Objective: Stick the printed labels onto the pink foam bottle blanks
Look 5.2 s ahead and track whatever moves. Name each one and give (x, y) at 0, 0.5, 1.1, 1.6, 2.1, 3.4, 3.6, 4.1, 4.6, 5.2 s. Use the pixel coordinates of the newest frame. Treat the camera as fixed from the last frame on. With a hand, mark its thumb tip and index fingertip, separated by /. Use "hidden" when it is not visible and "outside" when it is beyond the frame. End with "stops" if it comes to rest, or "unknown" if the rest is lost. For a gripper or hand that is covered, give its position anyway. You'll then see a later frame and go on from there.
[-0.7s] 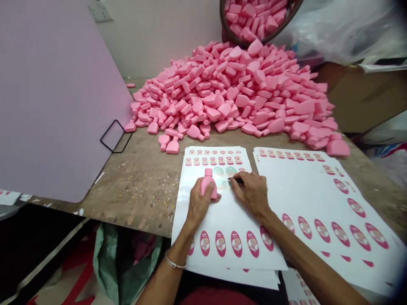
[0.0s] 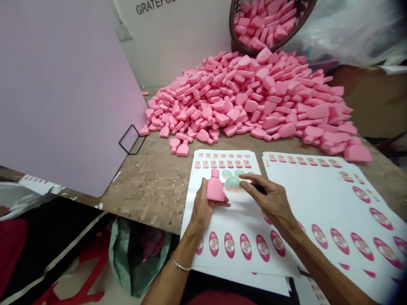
pink foam bottle blank: (216, 188) (220, 191) (219, 189) (217, 188) (219, 190) (220, 194) (221, 194) (222, 194) (219, 194) (213, 199)
black craft knife: (256, 186) (247, 196) (245, 194) (245, 194) (244, 196) (246, 184) (242, 189) (241, 192) (233, 196) (226, 182)
pale green printed label: (233, 184) (221, 193) (220, 191) (219, 191) (221, 193) (228, 191) (224, 195) (223, 198) (219, 195) (213, 202)
left hand: (204, 178)/(220, 183) (204, 180)/(224, 183) (204, 179)/(225, 184) (232, 197)/(225, 185) (205, 181)/(218, 177) (204, 182)/(228, 189) (204, 182)/(227, 186) (206, 182)/(229, 188) (228, 199)/(229, 190) (225, 212)/(222, 195)
right hand: (241, 184)/(241, 181) (231, 192)/(228, 187) (229, 190)/(226, 186) (230, 190)/(227, 187) (230, 193)/(229, 192) (232, 188)/(234, 189) (227, 191)/(231, 195) (225, 193)/(229, 197) (229, 195)/(228, 194) (210, 188)/(217, 168)

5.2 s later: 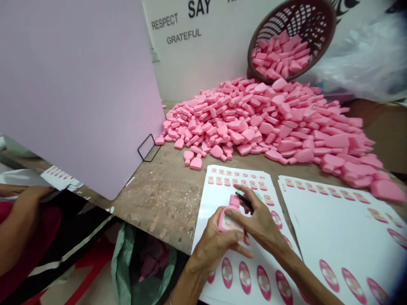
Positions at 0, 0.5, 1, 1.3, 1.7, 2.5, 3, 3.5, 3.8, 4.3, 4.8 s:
pink foam bottle blank: (230, 218) (172, 200) (168, 198) stops
pink foam bottle blank: (196, 163) (194, 162) (216, 200) (242, 210) (258, 215) (260, 214) (257, 211) (256, 213) (256, 213) stops
black craft knife: (245, 202) (198, 159) (253, 191) (275, 210) (282, 212) (279, 214) (284, 216) (294, 218) (288, 223) (286, 221) (283, 220)
pale green printed label: (231, 221) (170, 201) (167, 198) stops
pale green printed label: hidden hidden hidden (269, 212) (269, 212) (270, 214) (268, 212) (272, 211) (260, 215) (258, 214) (257, 213)
left hand: (249, 234)/(243, 215) (172, 193)/(165, 189) (221, 192)/(222, 193) (250, 206)/(243, 205) (265, 212)/(257, 213) (266, 209)/(261, 209) (263, 207)/(260, 207) (244, 197)/(260, 210) (243, 198)/(263, 209) stops
right hand: (229, 205)/(236, 185) (190, 165)/(198, 160) (250, 190)/(245, 188) (271, 207)/(270, 210) (277, 211)/(275, 211) (273, 213)/(274, 212) (270, 213)/(275, 215) (279, 212)/(272, 208) (267, 215)/(262, 212) (265, 215)/(262, 210) (264, 213)/(262, 209)

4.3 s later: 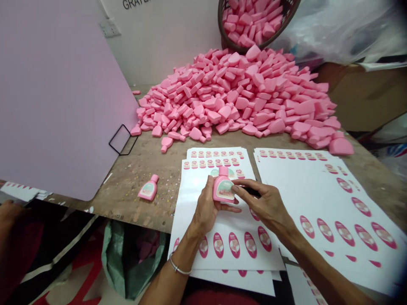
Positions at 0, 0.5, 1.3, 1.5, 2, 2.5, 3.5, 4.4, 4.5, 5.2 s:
pink foam bottle blank: (223, 186) (222, 186) (222, 187) (222, 197) (161, 174) stops
pink foam bottle blank: (250, 130) (250, 130) (250, 130) (250, 130) (250, 130) (212, 200) (225, 186) (222, 185) (222, 184) (223, 181)
black craft knife: (251, 191) (248, 190) (257, 173) (238, 176) (260, 131) (257, 186) (248, 183) (253, 183) (254, 183) (253, 178)
pale green printed label: (225, 189) (224, 189) (222, 191) (222, 201) (166, 176) (160, 174) stops
pale green printed label: hidden hidden hidden hidden (229, 171) (229, 171) (239, 186) (237, 182) stops
left hand: (211, 176)/(232, 182) (212, 176)/(231, 182) (234, 197)/(230, 186) (242, 209)/(235, 191) (165, 168)/(158, 164) (227, 193)/(226, 198) (234, 177)/(234, 179) (229, 177)/(230, 178) stops
right hand: (233, 188)/(232, 185) (232, 187)/(231, 184) (239, 181)/(246, 162) (221, 185)/(224, 168) (255, 130)/(257, 131) (248, 194)/(241, 178) (247, 182)/(247, 185) (242, 182)/(247, 184) (241, 181)/(247, 185) (241, 178)/(246, 184)

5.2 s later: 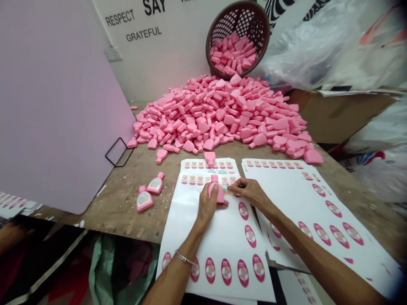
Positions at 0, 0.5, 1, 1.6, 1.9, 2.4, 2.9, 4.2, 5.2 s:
pink foam bottle blank: (144, 200) (144, 200) (144, 200) (144, 200) (144, 200) (144, 200) (144, 200) (144, 200) (132, 197)
pink foam bottle blank: (216, 191) (214, 191) (215, 196) (215, 196) (216, 195) (215, 196) (213, 195) (221, 202) (158, 195)
black craft knife: (240, 186) (251, 177) (239, 196) (237, 197) (236, 197) (235, 196) (232, 195) (243, 180) (209, 162)
pale green printed label: (144, 200) (144, 200) (144, 200) (144, 200) (144, 200) (144, 200) (144, 200) (144, 200) (132, 197)
pale green printed label: (226, 188) (232, 177) (217, 196) (215, 197) (215, 197) (216, 198) (213, 197) (221, 206) (158, 197)
left hand: (218, 183)/(218, 185) (215, 184)/(218, 184) (204, 188)/(219, 192) (203, 187)/(220, 192) (207, 186)/(221, 190) (207, 187)/(220, 190) (220, 198)/(220, 191) (227, 208)/(228, 202) (150, 188)/(152, 190)
right hand: (229, 186)/(235, 191) (237, 176)/(242, 177) (223, 194)/(222, 189) (222, 196)/(221, 190) (222, 196)/(221, 189) (221, 196)/(221, 189) (227, 197)/(223, 188) (242, 183)/(245, 176) (213, 162)/(209, 160)

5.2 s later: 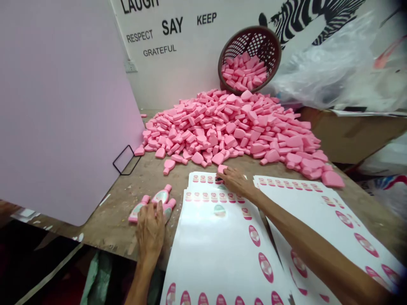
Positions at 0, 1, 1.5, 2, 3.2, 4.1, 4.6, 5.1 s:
pink foam bottle blank: (165, 211) (145, 192) stops
pink foam bottle blank: (222, 170) (212, 214) (211, 214) (210, 213) (214, 216) (214, 215) (180, 212) (154, 201)
pink foam bottle blank: (218, 158) (218, 158) (218, 158) (218, 158) (218, 158) (218, 158) (218, 158) (212, 186)
black craft knife: (220, 177) (233, 207) (230, 207) (234, 207) (239, 216) (240, 199) (225, 177) (241, 197)
pale green printed label: (165, 213) (144, 191) stops
pale green printed label: (219, 211) (219, 211) (220, 209) (220, 208) (216, 219) (214, 218) (181, 213) (164, 208)
left hand: (158, 203)/(159, 205) (219, 208)/(216, 210) (216, 207)/(215, 209) (215, 206)/(214, 207) (201, 204)/(222, 210) (222, 219)/(223, 213) (184, 205)/(186, 207) (173, 195)/(171, 190)
right hand: (224, 177)/(220, 175) (231, 206)/(231, 208) (228, 207)/(230, 207) (224, 207)/(232, 208) (223, 215)/(222, 210) (233, 204)/(235, 190) (216, 181)/(220, 175) unknown

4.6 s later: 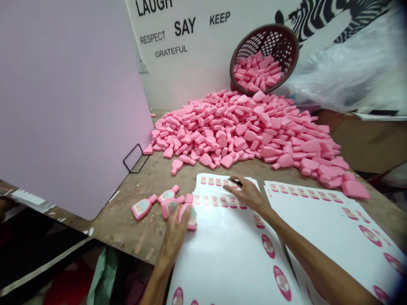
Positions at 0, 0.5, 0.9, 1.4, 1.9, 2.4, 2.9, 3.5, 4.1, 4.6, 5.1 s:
pink foam bottle blank: (188, 214) (162, 202) stops
pink foam bottle blank: (227, 161) (222, 190) (215, 228) (213, 230) (224, 265) (224, 253) (227, 257) (227, 257) (225, 253) (229, 257) (229, 256)
black craft knife: (235, 181) (252, 204) (268, 225) (320, 259) outside (266, 255) (256, 258) (252, 258) (272, 257) (260, 260) (257, 258)
white printed label sheet: (231, 261) (231, 261) (231, 261) (252, 263) (362, 272) (355, 267) stops
pale green printed label: (190, 216) (172, 209) (162, 205) stops
pale green printed label: hidden hidden hidden hidden (254, 262) (254, 262) (254, 262) (245, 259) (240, 254) (231, 260) (230, 257)
left hand: (193, 208)/(194, 210) (182, 197)/(180, 192) (221, 224)/(222, 224) (217, 227)/(217, 225) (232, 265)/(223, 253) (229, 250)/(228, 249) (232, 252)/(233, 250) (233, 253)/(233, 249) (213, 238)/(230, 245) (213, 237)/(234, 240) (235, 256)/(236, 242)

